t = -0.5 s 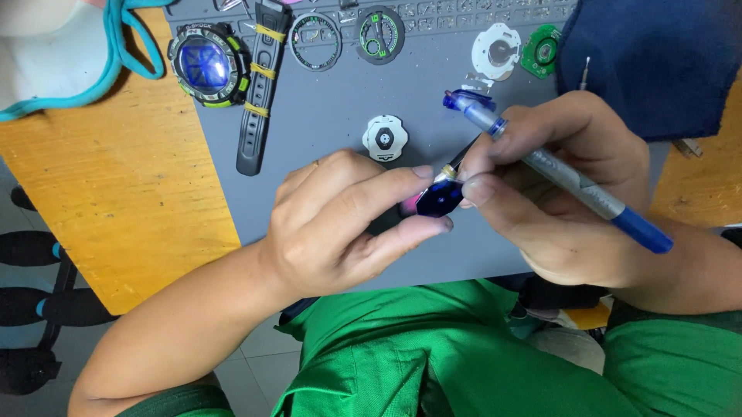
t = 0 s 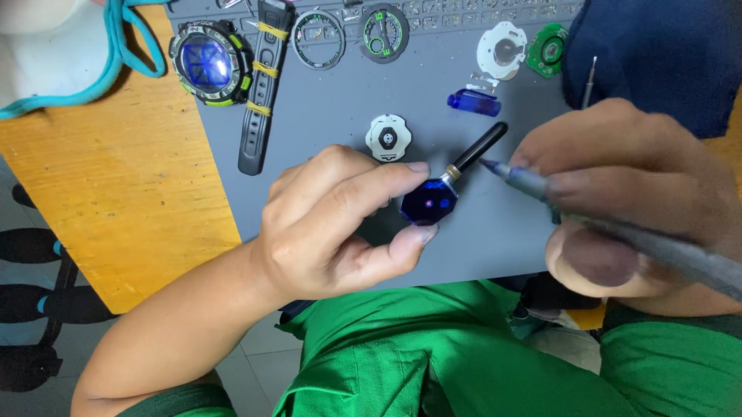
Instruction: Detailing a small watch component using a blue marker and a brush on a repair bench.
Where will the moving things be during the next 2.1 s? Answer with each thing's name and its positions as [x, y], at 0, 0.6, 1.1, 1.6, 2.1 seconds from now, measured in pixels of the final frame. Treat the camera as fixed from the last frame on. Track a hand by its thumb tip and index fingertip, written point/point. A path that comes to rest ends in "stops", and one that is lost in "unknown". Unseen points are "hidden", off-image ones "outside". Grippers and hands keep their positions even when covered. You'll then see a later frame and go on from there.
blue marker with grey barrel: [632, 235] [600, 266] [605, 271] stops
right hand: [590, 246]/[554, 179] [536, 277]/[515, 217] [539, 284]/[518, 225] [540, 279]/[519, 223] [544, 282]/[521, 225]

